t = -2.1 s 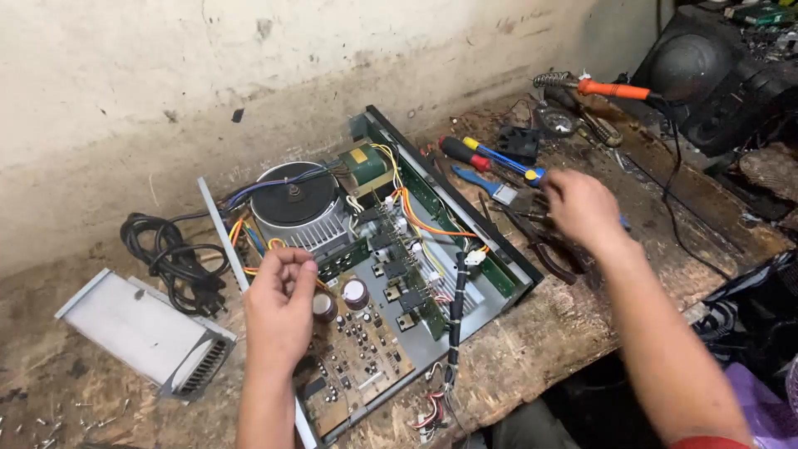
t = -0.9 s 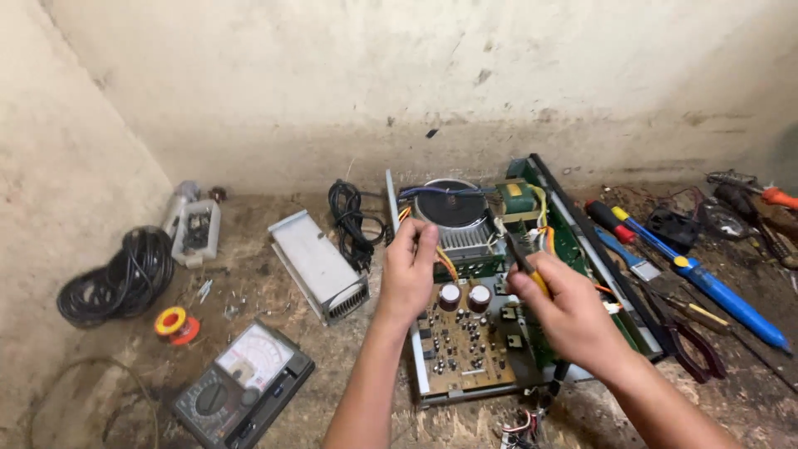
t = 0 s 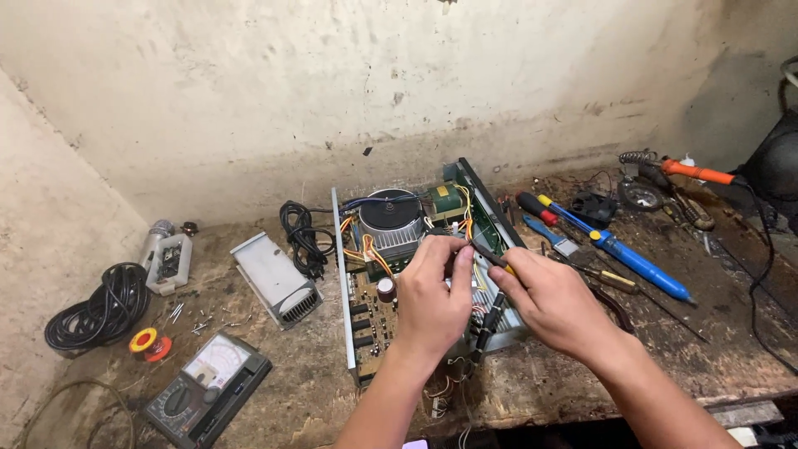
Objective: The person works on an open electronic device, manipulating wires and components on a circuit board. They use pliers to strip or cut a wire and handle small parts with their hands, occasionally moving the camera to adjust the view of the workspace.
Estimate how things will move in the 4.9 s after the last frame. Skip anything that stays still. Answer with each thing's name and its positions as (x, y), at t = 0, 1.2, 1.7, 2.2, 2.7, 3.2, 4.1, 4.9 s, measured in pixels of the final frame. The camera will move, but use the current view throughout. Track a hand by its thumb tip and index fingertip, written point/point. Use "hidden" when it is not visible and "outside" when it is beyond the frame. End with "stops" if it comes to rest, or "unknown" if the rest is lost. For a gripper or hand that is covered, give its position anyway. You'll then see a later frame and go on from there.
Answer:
yellow-handled cutting pliers: (495, 259) (623, 271) stops
short thin bare wire: (466, 246) (420, 213) (385, 201) (384, 202) (389, 206) (387, 203) stops
left hand: (468, 246)/(469, 248) (416, 218)/(419, 224) (381, 205)/(381, 199) (383, 209)/(381, 203) (387, 211)/(386, 206) (386, 210)/(385, 204) (388, 208)/(386, 203) (380, 202)/(380, 198)
right hand: (494, 272)/(504, 282) (473, 203)/(459, 194) (400, 205)/(392, 187) (396, 196)/(390, 181) (393, 200)/(389, 192) (392, 197)/(389, 194) (393, 200)/(388, 199) (389, 203)/(387, 207)

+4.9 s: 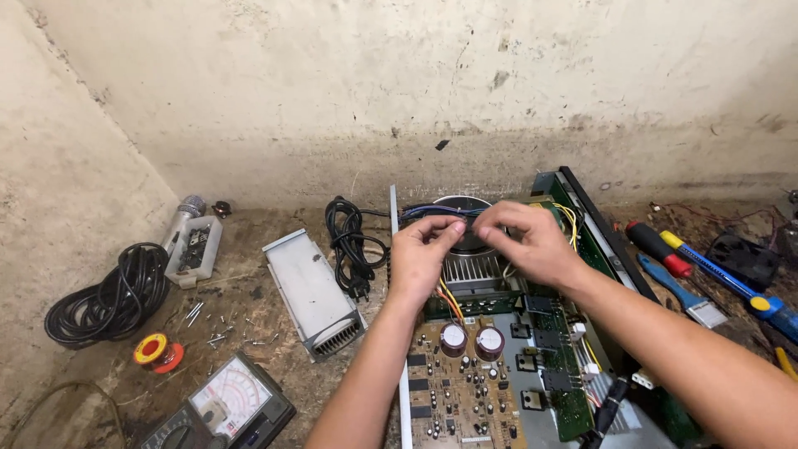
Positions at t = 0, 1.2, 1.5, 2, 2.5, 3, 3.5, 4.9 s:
left hand: (463, 224)/(462, 218) (467, 237)/(464, 230) (467, 232)/(468, 231) (466, 235)/(467, 231) (465, 239)/(462, 228) (464, 240)/(465, 231) (468, 240)/(470, 236) (466, 231)/(468, 227)
right hand: (478, 230)/(474, 235) (487, 222)/(489, 219) (485, 221)/(489, 220) (487, 219)/(489, 218) (488, 217)/(493, 216) (488, 219)/(492, 218) (489, 223)/(493, 221) (483, 228)/(474, 216)

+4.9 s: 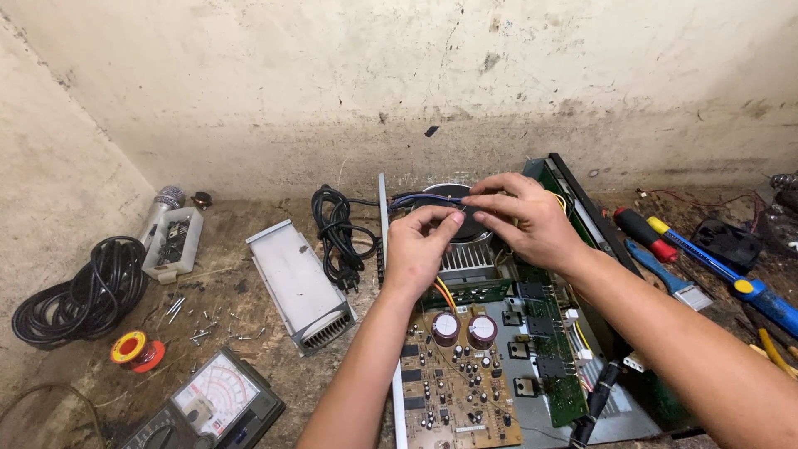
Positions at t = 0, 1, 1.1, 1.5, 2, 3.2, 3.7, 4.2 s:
right hand: (477, 214)/(468, 202) (483, 206)/(482, 202) (482, 207)/(481, 203) (482, 209)/(482, 206) (486, 204)/(481, 193) (490, 205)/(494, 206) (492, 199)/(492, 195) (492, 199)/(490, 194)

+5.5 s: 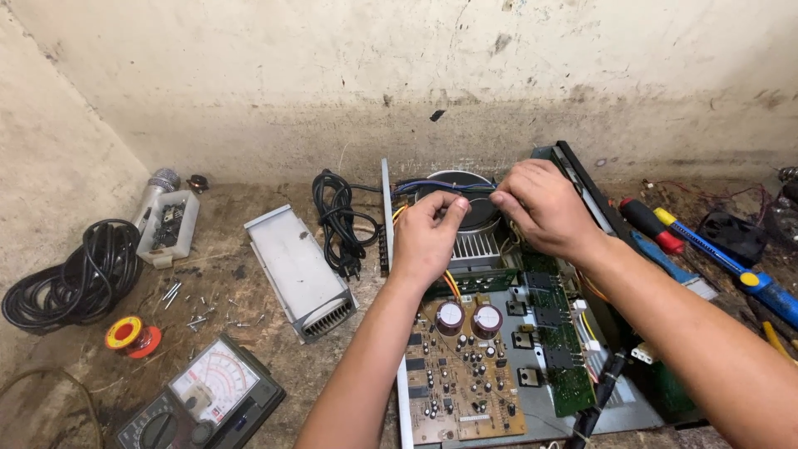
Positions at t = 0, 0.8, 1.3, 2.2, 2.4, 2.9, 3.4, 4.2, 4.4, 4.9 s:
right hand: (494, 195)/(500, 198) (491, 197)/(500, 196) (491, 199)/(490, 198) (496, 194)/(499, 192) (491, 194)/(496, 189) (492, 196)/(498, 195) (496, 193)/(504, 197) (503, 189)/(514, 203) (511, 179)/(522, 194) (743, 234)/(756, 250)

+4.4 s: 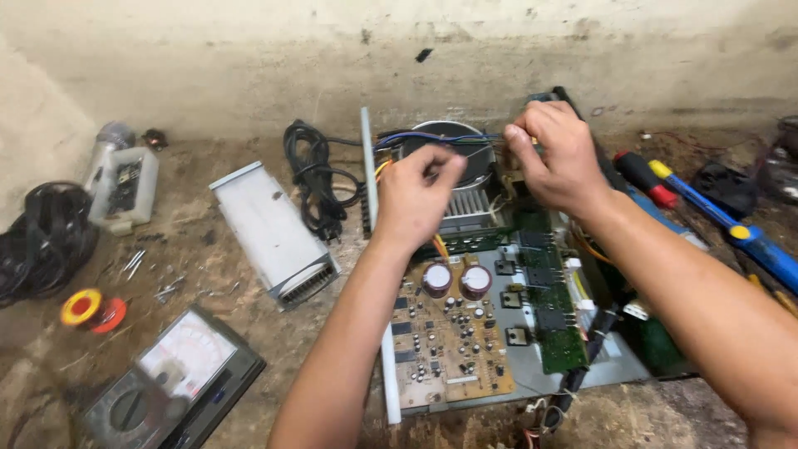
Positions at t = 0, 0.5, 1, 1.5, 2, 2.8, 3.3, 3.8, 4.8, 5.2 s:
yellow-handled cutting pliers: (763, 287) (763, 287) outside outside (479, 158) (468, 158) (459, 155) (569, 108) (773, 240) hidden
short thin bare wire: (475, 152) (480, 157) (473, 160) (458, 146) (440, 138) (448, 140) (446, 144) hidden hidden hidden
left hand: (460, 164)/(461, 164) (453, 170)/(456, 174) (451, 172)/(459, 172) (440, 165)/(449, 164) (427, 149)/(434, 138) (444, 153)/(448, 139) (442, 158)/(446, 145) (441, 158)/(446, 149) (422, 157)/(441, 164) (355, 247)/(371, 247)
right hand: (505, 129)/(516, 146) (744, 186)/(755, 203) (756, 291)/(783, 276) outside (471, 174)/(474, 171) (470, 171)/(487, 173) (467, 172)/(450, 133) (517, 130)/(507, 96) (783, 169)/(778, 202) unknown

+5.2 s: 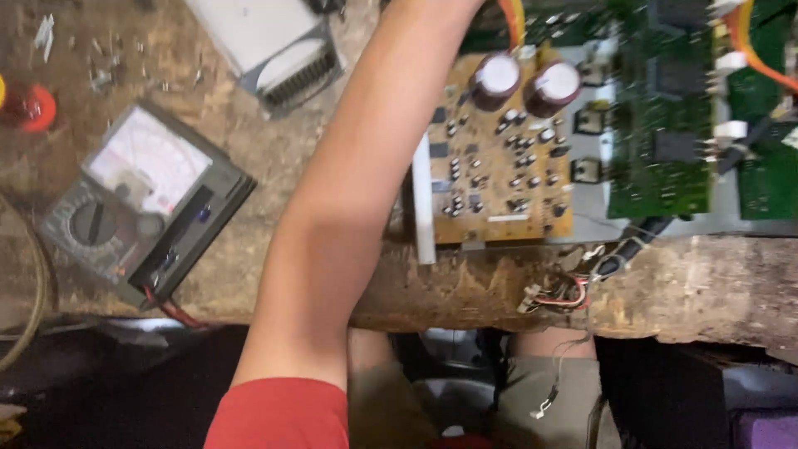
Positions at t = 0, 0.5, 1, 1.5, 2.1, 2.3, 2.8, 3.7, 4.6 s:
left hand: (376, 16)/(401, 22) outside/(400, 3) outside outside outside outside outside outside outside

